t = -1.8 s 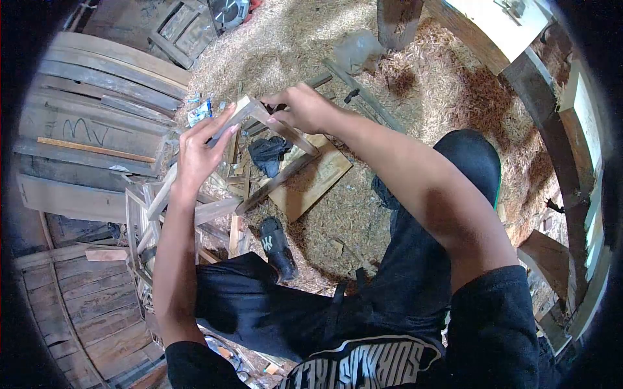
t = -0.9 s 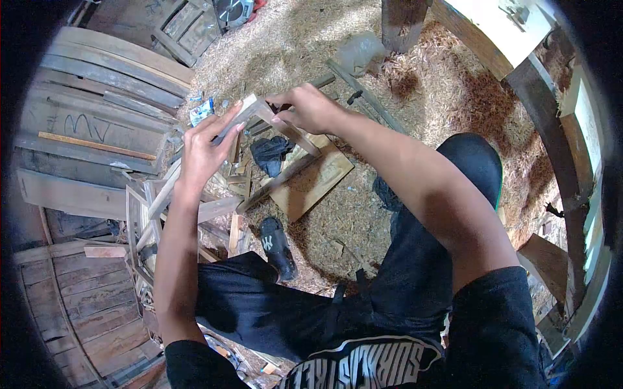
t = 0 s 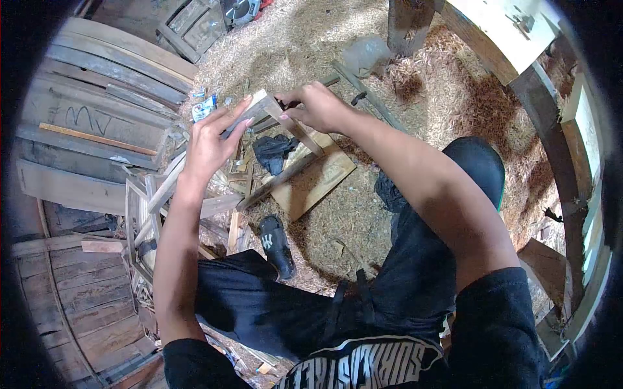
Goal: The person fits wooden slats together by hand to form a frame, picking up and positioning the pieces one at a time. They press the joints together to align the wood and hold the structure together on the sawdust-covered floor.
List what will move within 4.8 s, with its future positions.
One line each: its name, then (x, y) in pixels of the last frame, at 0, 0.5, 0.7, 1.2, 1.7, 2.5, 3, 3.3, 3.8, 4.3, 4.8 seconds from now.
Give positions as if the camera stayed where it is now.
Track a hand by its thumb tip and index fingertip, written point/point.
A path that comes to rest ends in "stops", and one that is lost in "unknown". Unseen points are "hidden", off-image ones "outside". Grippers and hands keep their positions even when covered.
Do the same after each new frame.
long curved wooden slat: (174, 176) (173, 177) (173, 178) (171, 179) (172, 180) (171, 182) (172, 185) (222, 132) (228, 113) stops
left hand: (248, 122)/(250, 96) (248, 123)/(251, 97) (247, 122)/(250, 96) (246, 117)/(247, 94) (244, 118)/(241, 101) (246, 119)/(241, 101) (246, 120)/(241, 104) (240, 119)/(236, 102) (227, 117)/(228, 100) (231, 120)/(231, 102) (235, 120)/(233, 102)
right hand: (286, 116)/(278, 97) (285, 117)/(279, 98) (285, 116)/(279, 97) (286, 115)/(279, 97) (285, 115)/(278, 95) (288, 119)/(279, 98) (388, 121)/(389, 120) (403, 168)/(402, 167) (404, 183)/(398, 181) (396, 175)/(393, 170) (387, 170)/(390, 165)

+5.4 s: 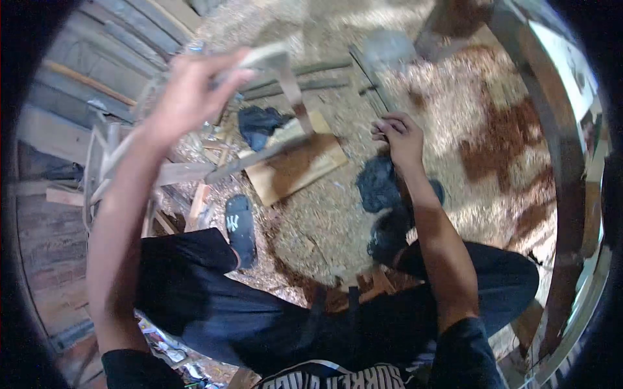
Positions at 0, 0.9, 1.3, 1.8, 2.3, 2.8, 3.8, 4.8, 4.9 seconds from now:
long curved wooden slat: (127, 146) (134, 134) (135, 134) (136, 135) (139, 134) (143, 133) (156, 123) (160, 119) (161, 118)
L-shaped wooden frame piece: (307, 133) (279, 132) (282, 132) (281, 135) (275, 135) stops
left hand: (243, 75)/(242, 53) (246, 76)/(244, 60) (245, 77)/(244, 62) (243, 78)/(236, 71) (243, 79)/(243, 65) (243, 84)/(237, 75) (269, 59)/(266, 38) (272, 52)/(268, 39) (273, 54)/(268, 42)
right hand: (380, 122)/(381, 115) (281, 37)/(280, 28) (282, 37)/(277, 29) (278, 44)/(279, 33) (279, 44)/(277, 36) (275, 46)/(277, 38) (284, 45)/(280, 35) (288, 46)/(279, 38) (285, 49)/(285, 39)

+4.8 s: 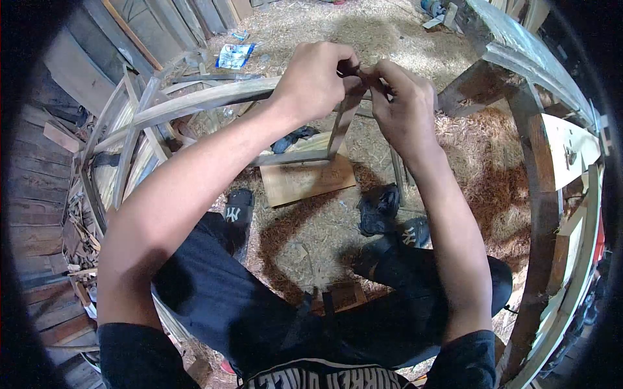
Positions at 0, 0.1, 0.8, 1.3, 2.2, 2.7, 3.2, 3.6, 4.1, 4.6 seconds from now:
long curved wooden slat: (232, 93) (232, 93) (233, 93) (234, 98) (243, 110) (244, 110) (232, 98) (225, 97) stops
L-shaped wooden frame piece: (333, 150) (333, 150) (333, 149) (333, 149) (307, 152) (323, 146) stops
left hand: (356, 80)/(356, 67) (355, 81)/(354, 70) (358, 76)/(357, 63) (359, 80)/(357, 68) (360, 89)/(359, 68) (345, 96)/(350, 73) (350, 91)/(347, 75) (337, 89)/(350, 77) stops
right hand: (373, 82)/(370, 73) (371, 83)/(376, 77) (366, 80)/(372, 75) (366, 81)/(373, 76) (366, 79)/(374, 75) (372, 81)/(378, 76) (365, 78)/(367, 66) (370, 74)/(372, 68) (387, 63)/(391, 62) (371, 75)/(375, 68)

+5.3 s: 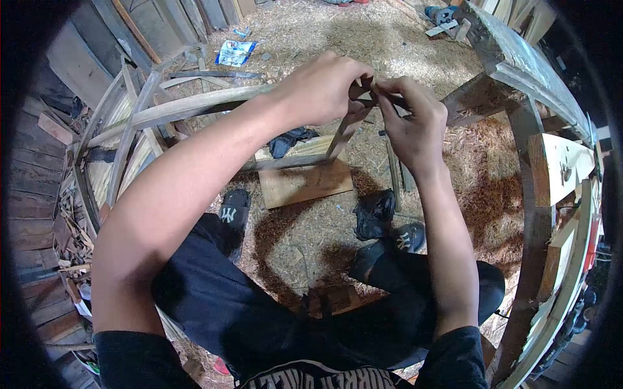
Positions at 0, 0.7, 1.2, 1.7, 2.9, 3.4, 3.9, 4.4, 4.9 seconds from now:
long curved wooden slat: (234, 97) (238, 97) (279, 116) (316, 166) (315, 187) (308, 176) (255, 90) (240, 103) (177, 93)
L-shaped wooden frame piece: (332, 153) (336, 155) (336, 155) (329, 167) (349, 188) (348, 192) (350, 141) (336, 150) (355, 163)
left hand: (357, 101)/(364, 84) (359, 99)/(363, 86) (364, 98)/(374, 80) (365, 109)/(372, 93) (398, 154)/(384, 114) (397, 145)/(391, 105) (356, 62)/(341, 50) (358, 11)/outside (323, 43)/(318, 22)
right hand: (380, 95)/(385, 86) (378, 100)/(388, 94) (379, 98)/(387, 91) (377, 103)/(384, 99) (417, 115)/(400, 105) (379, 148)/(380, 122) (363, 95)/(375, 100) (329, 116)/(349, 121) (348, 113)/(366, 120)

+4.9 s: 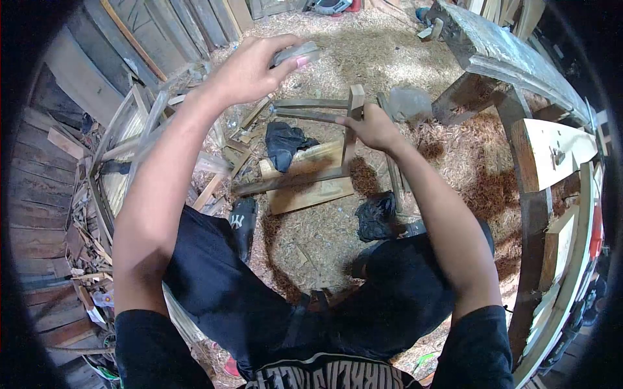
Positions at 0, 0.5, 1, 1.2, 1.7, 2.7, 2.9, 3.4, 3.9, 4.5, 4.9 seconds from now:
long curved wooden slat: (185, 112) (179, 121) (215, 104) (226, 108) (230, 112) (237, 111) (239, 110) (222, 113) (219, 107) (216, 113) (216, 112)
L-shaped wooden frame piece: (348, 165) (335, 150) stops
left hand: (303, 62)/(299, 42) (306, 63)/(302, 49) (336, 100)/(339, 82) (343, 104)/(347, 87) (349, 107)/(347, 87) (355, 110)/(350, 86) (353, 109)/(351, 85) (337, 107)/(362, 81) (350, 99)/(355, 85) stops
right hand: (337, 120)/(356, 126) (339, 123)/(351, 115) (342, 125)/(346, 120) (340, 127)/(345, 110) (340, 128)/(343, 109) (342, 125)/(343, 110) (343, 126)/(344, 109) (336, 124)/(345, 109) (339, 121)/(346, 115) (343, 121)/(347, 113) (340, 122)/(347, 108)

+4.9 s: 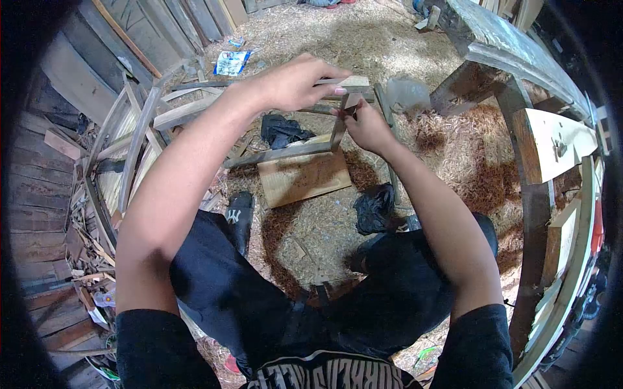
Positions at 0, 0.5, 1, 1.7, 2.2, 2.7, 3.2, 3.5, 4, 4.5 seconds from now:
long curved wooden slat: (206, 105) (202, 106) (208, 105) (205, 107) (202, 110) (207, 102) (201, 105) (209, 88) (237, 112) (240, 115)
L-shaped wooden frame piece: (335, 143) (335, 144) (334, 144) (335, 144) (335, 144) (337, 144) (338, 142) (361, 153) (377, 169) (375, 168)
left hand: (340, 88)/(348, 73) (333, 98)/(353, 74) (323, 95)/(350, 70) (345, 89)/(365, 72) (343, 90)/(364, 73) (337, 91)/(354, 74) (335, 83)/(351, 66) (322, 64)/(329, 43) (305, 69)/(308, 51) (300, 73)/(302, 54)
right hand: (335, 112)/(342, 99) (341, 113)/(341, 102) (339, 114)/(342, 107) (337, 113)/(343, 106) (336, 112)/(343, 103) (334, 112)/(343, 96) (334, 104)/(341, 94) (331, 93)/(350, 91) (319, 98)/(338, 95) (316, 99)/(332, 92)

